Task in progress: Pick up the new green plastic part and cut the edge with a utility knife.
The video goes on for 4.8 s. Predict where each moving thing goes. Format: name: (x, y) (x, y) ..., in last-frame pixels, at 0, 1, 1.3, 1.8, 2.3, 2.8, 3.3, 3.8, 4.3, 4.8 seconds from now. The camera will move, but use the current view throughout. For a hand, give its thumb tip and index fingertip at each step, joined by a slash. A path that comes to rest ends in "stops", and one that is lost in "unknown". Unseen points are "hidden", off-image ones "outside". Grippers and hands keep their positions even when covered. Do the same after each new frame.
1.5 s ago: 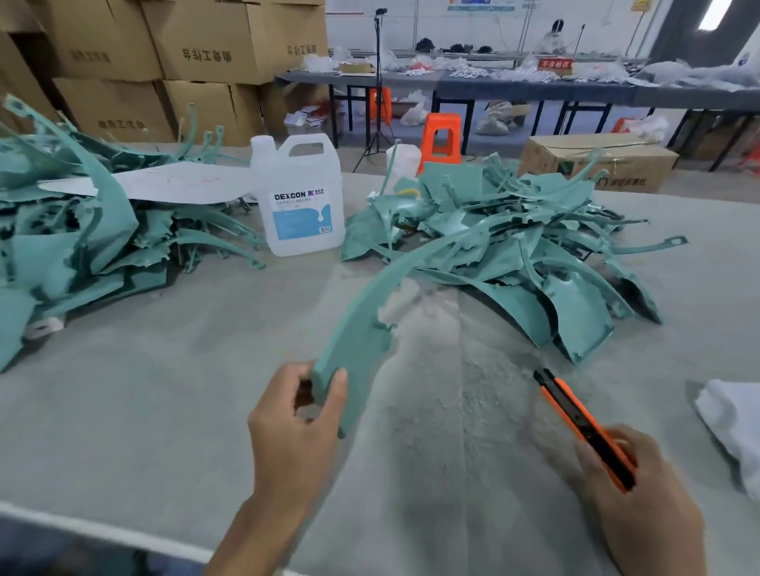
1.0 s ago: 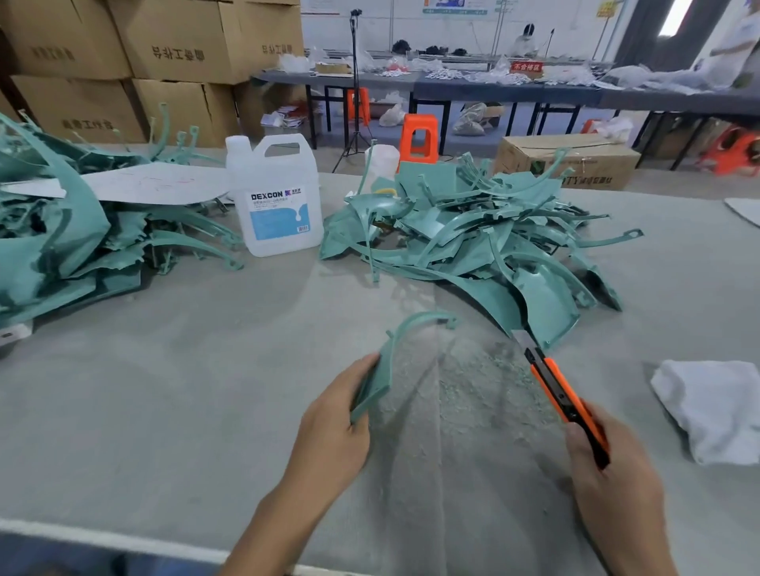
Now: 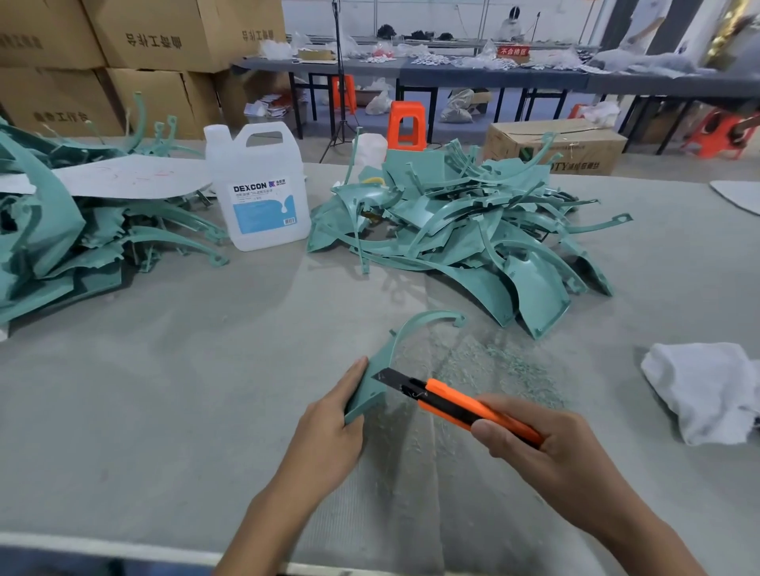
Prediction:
green plastic part with curved arm: (373, 378) (373, 372) (369, 378) (369, 377) (332, 364) (353, 390) stops
orange utility knife: (461, 407) (508, 338) (433, 386) (460, 345) (520, 332) (465, 356) (426, 374) (455, 343) (425, 378) (420, 399)
left hand: (349, 413)/(364, 355) (349, 410)/(365, 355) (346, 411)/(363, 354) (348, 408)/(366, 353) (335, 394)/(331, 381) (388, 415)/(341, 358) (386, 417)/(338, 360) (387, 414)/(337, 359) (388, 416)/(337, 359) (390, 425)/(335, 382)
right hand: (480, 423)/(464, 400) (511, 345)/(508, 355) (450, 411)/(438, 390) (465, 358)/(459, 363) (529, 341)/(526, 351) (468, 381)/(471, 362) (432, 386)/(442, 383) (458, 356)/(475, 359) (431, 390)/(445, 390) (425, 411)/(432, 402)

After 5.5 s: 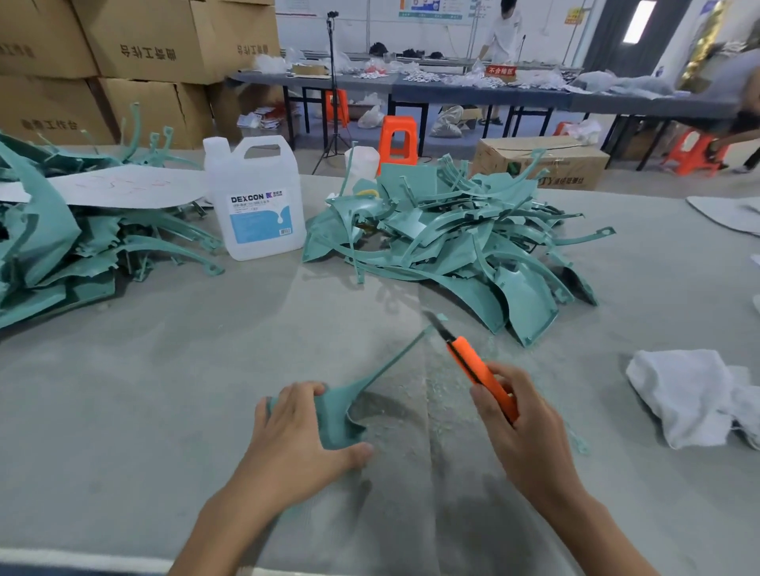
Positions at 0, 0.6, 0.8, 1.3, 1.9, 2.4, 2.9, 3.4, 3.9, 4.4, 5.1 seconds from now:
green plastic part with curved arm: (334, 411) (300, 425) (300, 423) (296, 426) (292, 427) (335, 446) (346, 401) (367, 376) (363, 376) (363, 373) (369, 367)
orange utility knife: (477, 369) (474, 365) (474, 363) (473, 365) (469, 365) (519, 353) (476, 395) (459, 417) (447, 406) (436, 409) (449, 397)
left hand: (373, 442)/(328, 379) (439, 332)/(432, 354) (435, 326)/(429, 350) (435, 330)/(430, 350) (419, 337)/(426, 359) (406, 337)/(404, 336) (372, 442)/(343, 380) (381, 420)/(346, 358) (379, 422)/(345, 352) (380, 419)/(347, 360) (391, 405)/(353, 350)
right hand: (475, 389)/(482, 374) (481, 388)/(475, 373) (479, 386)/(473, 374) (474, 383)/(471, 374) (469, 384)/(470, 374) (514, 377)/(518, 363) (484, 427)/(482, 413) (461, 435)/(461, 430) (448, 419)/(453, 413) (441, 423)/(448, 418) (452, 413)/(455, 411)

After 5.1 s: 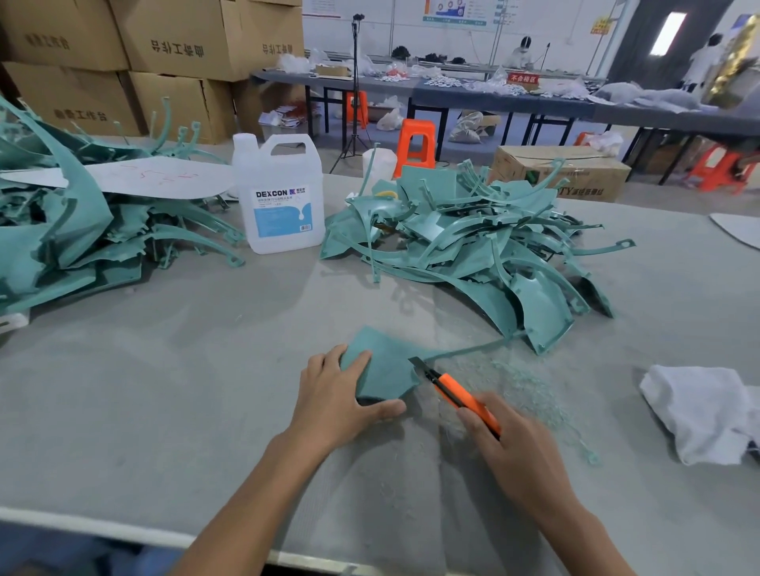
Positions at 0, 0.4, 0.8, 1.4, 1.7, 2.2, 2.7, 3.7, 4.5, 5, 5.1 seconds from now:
green plastic part with curved arm: (382, 363) (388, 348) (393, 342) (394, 342) (396, 349) (413, 362) (399, 348) (395, 349) (394, 340) stops
orange utility knife: (461, 397) (456, 392) (462, 379) (464, 369) (485, 361) (504, 357) (503, 352) (500, 339) (466, 345) (437, 352) (408, 368)
left hand: (403, 401)/(367, 346) (400, 372)/(372, 343) (403, 360)/(377, 337) (403, 360)/(377, 337) (392, 392)/(379, 339) (392, 368)/(383, 355) (386, 357)/(383, 356) (381, 360)/(378, 348) (379, 355)/(363, 368) (376, 354)/(356, 379) (373, 357)/(355, 381)
right hand: (463, 413)/(466, 412) (460, 406)/(465, 413) (469, 391)/(474, 398) (470, 383)/(476, 389) (488, 375)/(488, 380) (503, 375)/(501, 389) (503, 375)/(495, 377) (503, 356)/(505, 361) (470, 372)/(469, 372) (444, 380)/(445, 377) (425, 396)/(426, 389)

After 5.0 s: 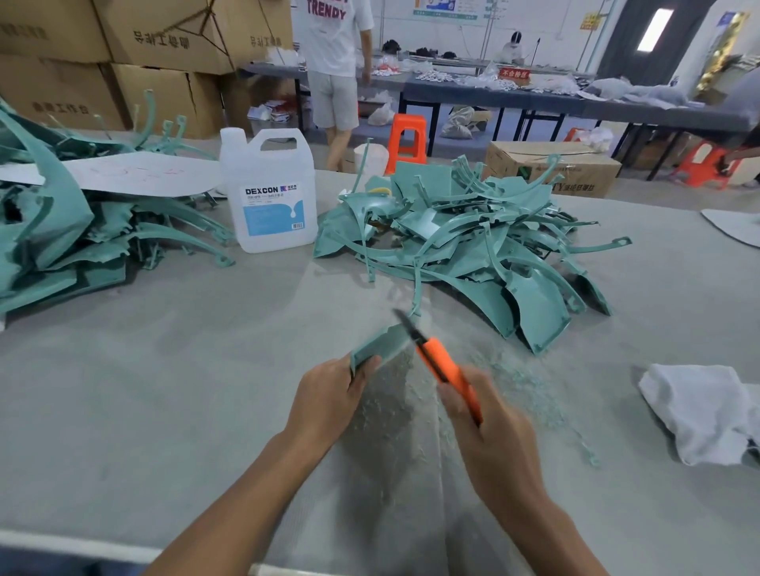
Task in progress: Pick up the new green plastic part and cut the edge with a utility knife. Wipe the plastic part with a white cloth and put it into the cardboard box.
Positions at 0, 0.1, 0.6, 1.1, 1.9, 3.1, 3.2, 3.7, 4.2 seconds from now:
green plastic part with curved arm: (384, 344) (389, 342) (387, 342) (385, 343) (358, 319) (439, 300) (444, 301) hidden hidden
orange utility knife: (445, 368) (414, 387) (463, 353) (484, 374) (564, 451) stops
white cloth: (702, 411) (702, 411) (702, 411) (702, 411) (679, 398) (472, 375) (489, 388) hidden hidden
left hand: (373, 358)/(352, 383) (369, 360)/(350, 386) (373, 360)/(354, 381) (371, 361)/(356, 375) (356, 332)/(368, 331) (424, 313)/(437, 281) (435, 321)/(411, 271) unknown
right hand: (444, 386)/(444, 382) (425, 403)/(425, 394) (461, 372)/(459, 369) (484, 387)/(487, 401) (672, 378)/(681, 414) (477, 317)/(416, 316) (494, 332)/(438, 311) unknown

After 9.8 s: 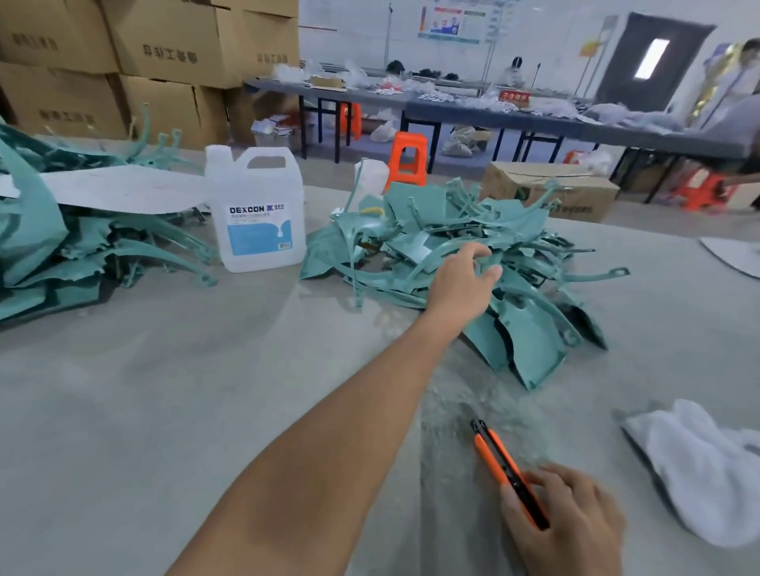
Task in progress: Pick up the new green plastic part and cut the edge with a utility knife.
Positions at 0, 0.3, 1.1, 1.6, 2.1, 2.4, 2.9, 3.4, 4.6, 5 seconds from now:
orange utility knife: (507, 469) (508, 471) (506, 467) (503, 469) (515, 467) (527, 458) (531, 463) (445, 454) (380, 392) (404, 376)
green plastic part with curved arm: (493, 291) (489, 316) (366, 404) (368, 409) (368, 409) (381, 404) (318, 383) (319, 393) (320, 400) (327, 398)
green plastic part with curved arm: hidden hidden (422, 337) (453, 293) (482, 316) stops
left hand: (493, 265)/(485, 249) (466, 217)/(465, 203) (361, 349)/(360, 351) (375, 278)/(341, 304) (404, 322)/(401, 324) (403, 445)/(380, 371) (285, 390)/(280, 401) (316, 413)/(299, 445) (320, 411)/(315, 422) (320, 413)/(315, 423)
right hand: (511, 488)/(520, 488) (509, 488)/(519, 485) (507, 506)/(521, 486) (505, 508)/(519, 489) (519, 492)/(532, 480) (524, 490)/(539, 469) (521, 494)/(542, 451) (450, 483)/(436, 460) (393, 405)/(385, 392) (409, 390)/(406, 381)

